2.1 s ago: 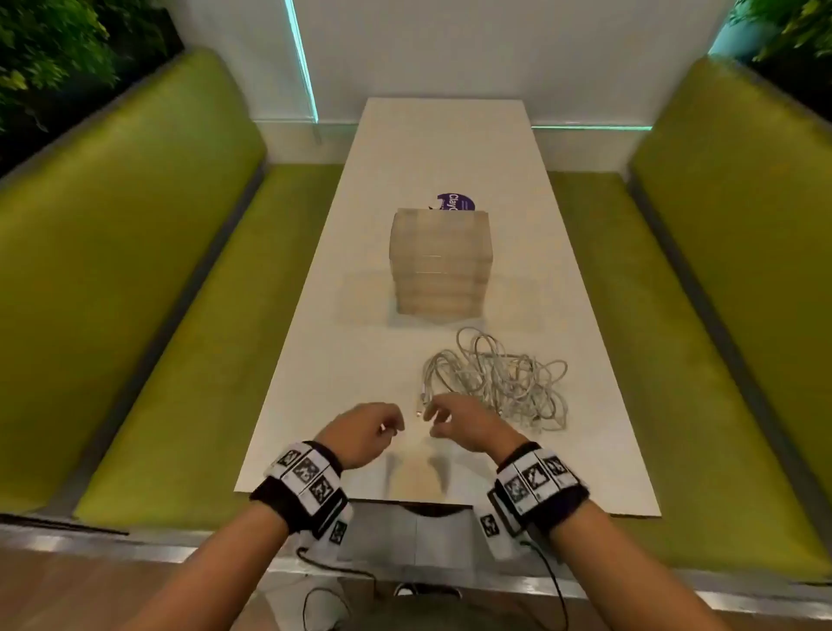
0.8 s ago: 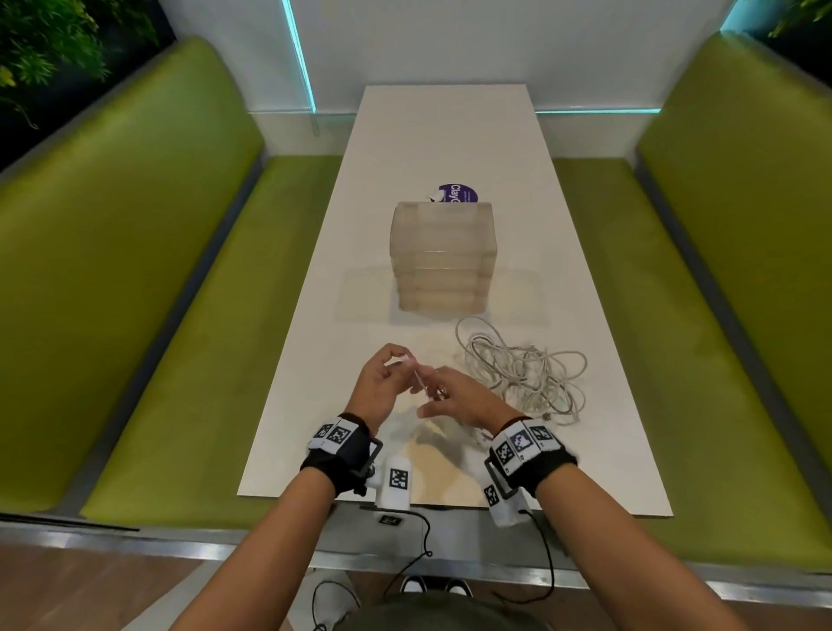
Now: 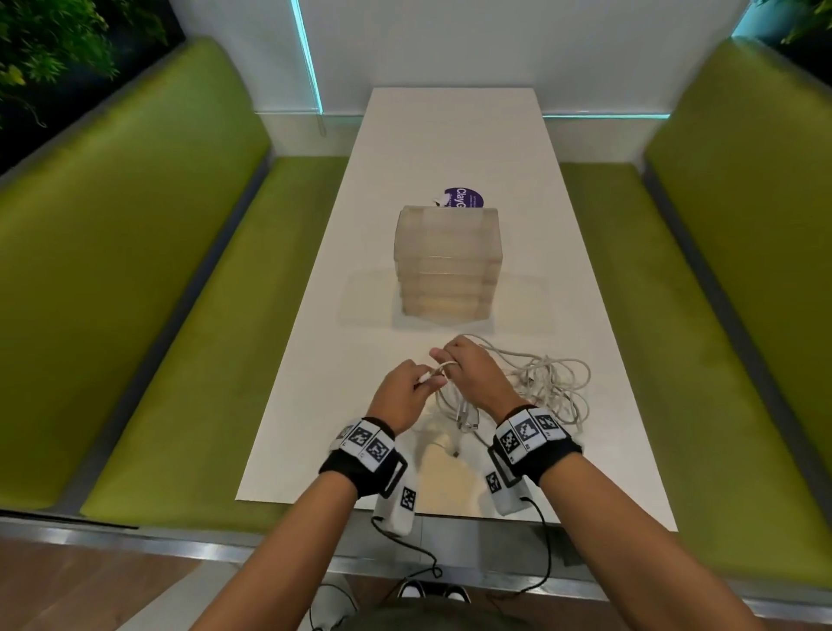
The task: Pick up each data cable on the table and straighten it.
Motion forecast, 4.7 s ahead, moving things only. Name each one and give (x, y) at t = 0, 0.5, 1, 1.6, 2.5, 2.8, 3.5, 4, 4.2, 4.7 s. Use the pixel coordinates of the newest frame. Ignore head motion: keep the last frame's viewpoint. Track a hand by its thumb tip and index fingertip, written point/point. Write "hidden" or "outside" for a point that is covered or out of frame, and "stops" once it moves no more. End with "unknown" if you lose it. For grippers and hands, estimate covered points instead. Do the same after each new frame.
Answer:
tangled pile of white cables: (536, 385) (527, 385) (533, 385) (530, 383) (516, 378) (528, 378) (514, 381) (513, 382) (512, 391) (512, 391)
thin white data cable: (439, 371) (397, 347) (454, 380) (404, 382) (389, 414) (469, 386) (340, 372) (368, 409) (373, 457) (390, 485)
left hand: (442, 375)/(436, 382) (362, 289)/(369, 318) (469, 383)/(466, 391) (413, 331)/(398, 334) (400, 357)/(390, 353) (500, 391)/(482, 405) (324, 340)/(328, 364) (372, 378)/(365, 414) (396, 426)/(383, 460) (408, 414)/(400, 406)
right hand: (435, 353)/(442, 369) (457, 371)/(469, 373) (459, 358)/(457, 362) (461, 373)/(476, 380) (477, 377)/(472, 378) (475, 372)/(465, 375) (466, 407)/(465, 376) (467, 403)/(464, 397) (439, 440)/(422, 391) (428, 456)/(397, 436)

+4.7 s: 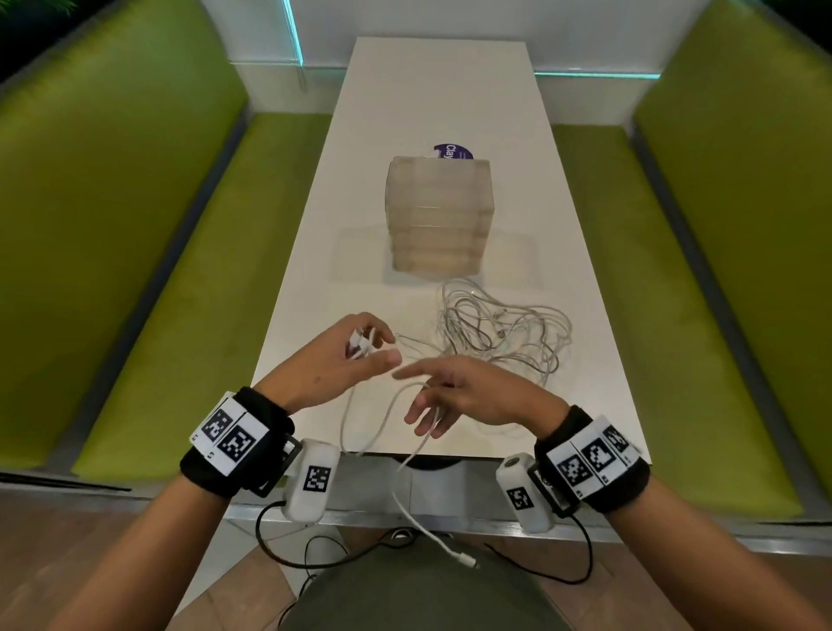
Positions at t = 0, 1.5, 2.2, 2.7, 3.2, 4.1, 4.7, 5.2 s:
tangled pile of white cables: (503, 329) (503, 329) (503, 329) (503, 329) (491, 319) (490, 315) (480, 316) (491, 312)
thin white data cable: (387, 419) (348, 407) (406, 384) (405, 366) hidden hidden (365, 352) (350, 347)
grey data cable: hidden hidden (424, 368) (423, 350) (415, 354) (420, 329) (399, 298) (379, 306)
left hand: (405, 348)/(396, 345) (361, 321)/(375, 333) (415, 337)/(439, 348) (405, 315)/(436, 337) (402, 309)/(414, 329) (437, 300)/(438, 317) (373, 278)/(383, 283) (339, 260)/(350, 276)
right hand: (423, 393)/(393, 377) (463, 409)/(456, 400) (427, 379)/(423, 373) (419, 387)/(435, 361) (449, 304)/(453, 335) (446, 327)/(443, 344) (443, 326)/(450, 338) (419, 383)/(419, 360)

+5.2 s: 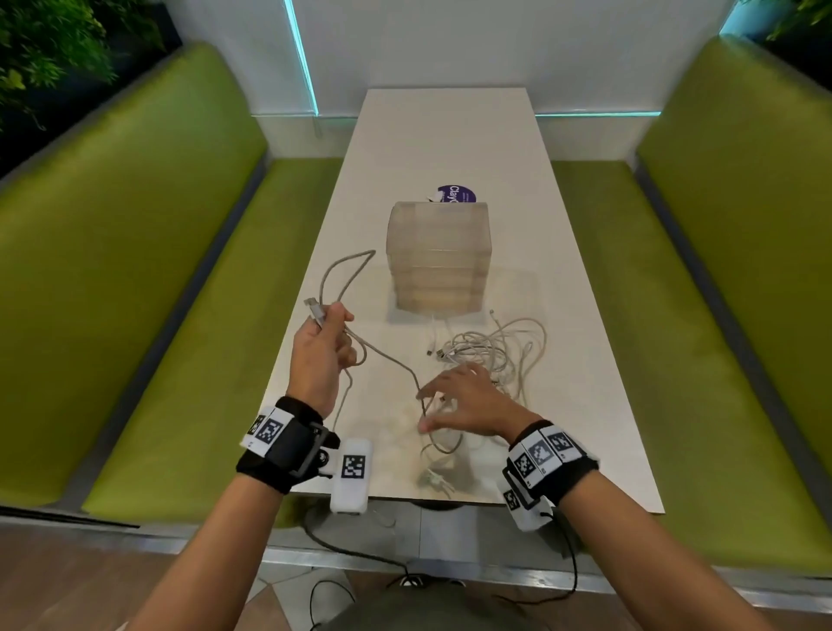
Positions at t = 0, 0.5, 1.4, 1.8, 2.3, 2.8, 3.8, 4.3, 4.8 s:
tangled pile of white cables: (489, 351) (489, 351) (490, 353) (490, 354) (491, 352) (489, 351) (496, 354) (486, 371) (486, 371)
thin white data cable: (346, 390) (353, 391) hidden hidden (340, 376) (345, 381) (354, 391) (359, 426) (340, 439)
grey data cable: (377, 349) (384, 346) (435, 387) (425, 378) (365, 320) (441, 372) (337, 289) (364, 349) (365, 389)
left hand: (336, 306)/(346, 321) (349, 300)/(354, 323) (439, 380)/(432, 372) (423, 364)/(422, 371) (313, 275)/(325, 285) (442, 367)/(436, 354) (333, 301)/(336, 307) (368, 347)/(366, 358) (358, 361)/(360, 331)
right hand: (417, 425)/(419, 401) (411, 407)/(414, 413) (425, 372)/(416, 369) (421, 387)/(419, 376) (443, 376)/(440, 376) (430, 365)/(424, 367) (452, 376)/(445, 365) (432, 372)/(441, 303) (427, 382)/(412, 405)

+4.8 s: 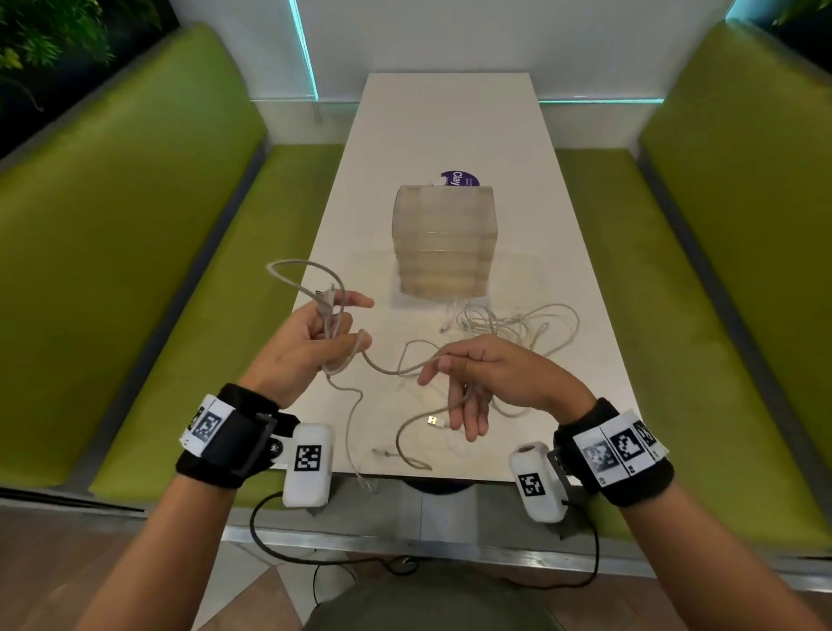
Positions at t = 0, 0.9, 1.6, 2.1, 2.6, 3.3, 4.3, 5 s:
tangled pile of white cables: (504, 333) (504, 333) (504, 333) (504, 333) (483, 354) stops
thin white data cable: (352, 414) (364, 424) (365, 420) (363, 411) (354, 416) (355, 413) (363, 406) (400, 375)
grey data cable: (377, 366) (419, 383) (417, 392) (406, 424) (396, 419) (402, 417) (410, 411) (440, 389)
short white data cable: hidden hidden hidden hidden hidden (505, 367) (517, 257) (425, 291)
left hand: (369, 338)/(371, 309) (364, 301)/(369, 329) (368, 304)/(375, 329) (373, 314)/(381, 341) (370, 318)/(371, 341) (376, 317)/(378, 342) (380, 308)/(388, 331) (422, 283)/(435, 286)
right hand: (437, 359)/(422, 382) (456, 418)/(443, 421) (459, 389)/(429, 384) (442, 386)/(424, 388) (518, 359)/(509, 353) (514, 363)/(511, 357) (527, 211)/(523, 216) (432, 296)/(434, 287)

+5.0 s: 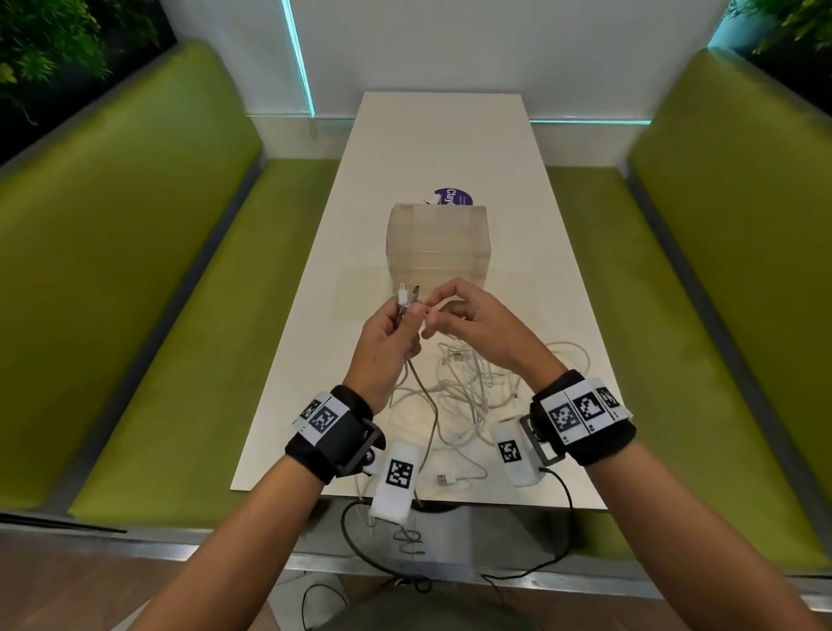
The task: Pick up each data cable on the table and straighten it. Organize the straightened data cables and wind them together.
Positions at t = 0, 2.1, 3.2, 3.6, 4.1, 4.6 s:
thin white data cable: (393, 397) (332, 391) (335, 387) (338, 406) (333, 427) (381, 446)
grey data cable: (433, 411) (370, 406) (341, 390) (351, 412) (366, 425) (403, 449)
short white data cable: (419, 312) (414, 308) (349, 390) (363, 451) (341, 410) hidden
long white USB cable: (465, 474) (465, 474) (445, 465) (440, 464) (455, 466) (410, 384)
left hand: (416, 304)/(428, 307) (307, 279)/(326, 290) (284, 268)/(314, 287) (317, 284)/(330, 301) (363, 326)/(379, 335) (400, 361)/(418, 360)
right hand: (425, 317)/(428, 308) (528, 271)/(510, 261) (436, 508)/(431, 493) (440, 524)/(424, 498) (473, 486)/(456, 471) (418, 387)/(428, 382)

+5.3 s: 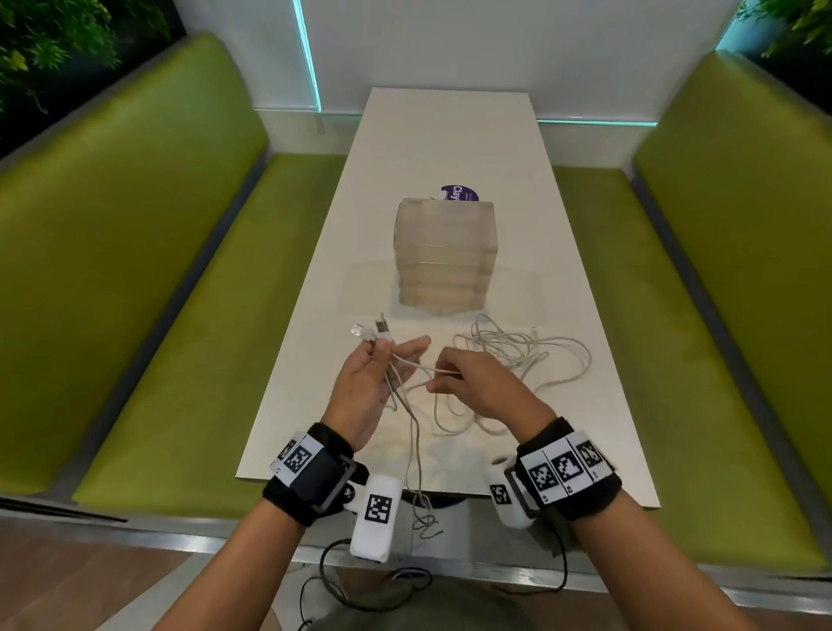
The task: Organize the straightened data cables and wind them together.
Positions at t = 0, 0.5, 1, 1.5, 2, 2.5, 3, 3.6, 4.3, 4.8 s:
tangled pile of white cables: (515, 359) (478, 368) (515, 360) (477, 377) (489, 376) (473, 382) (474, 380) (471, 375) (466, 388) (470, 404)
thin white data cable: (398, 410) (332, 407) (375, 404) (337, 391) (349, 389) (361, 387) hidden hidden (343, 378) (347, 425)
grey data cable: (415, 425) (350, 411) (388, 401) (351, 394) (392, 404) (369, 384) (385, 402) (383, 396) (353, 375) (363, 422)
long white USB cable: (419, 366) (395, 340) (413, 341) (368, 301) (431, 300) (369, 282) (424, 302) (409, 288) (353, 267) (382, 306)
left hand: (383, 338)/(403, 349) (312, 302)/(341, 308) (404, 326)/(414, 329) (317, 282)/(323, 298) (429, 315)/(430, 318) (356, 275)/(368, 284) (420, 310)/(415, 328) (412, 301)/(403, 316) (356, 264)/(358, 276) (387, 325)/(385, 339)
right hand: (427, 384)/(441, 381) (451, 320)/(458, 347) (412, 339)/(417, 356) (464, 334)/(458, 346) (416, 337)/(406, 339) (458, 331)/(462, 342) (444, 323)/(437, 327) (430, 326)/(432, 317) (473, 329)/(478, 337) (417, 366)/(410, 297)

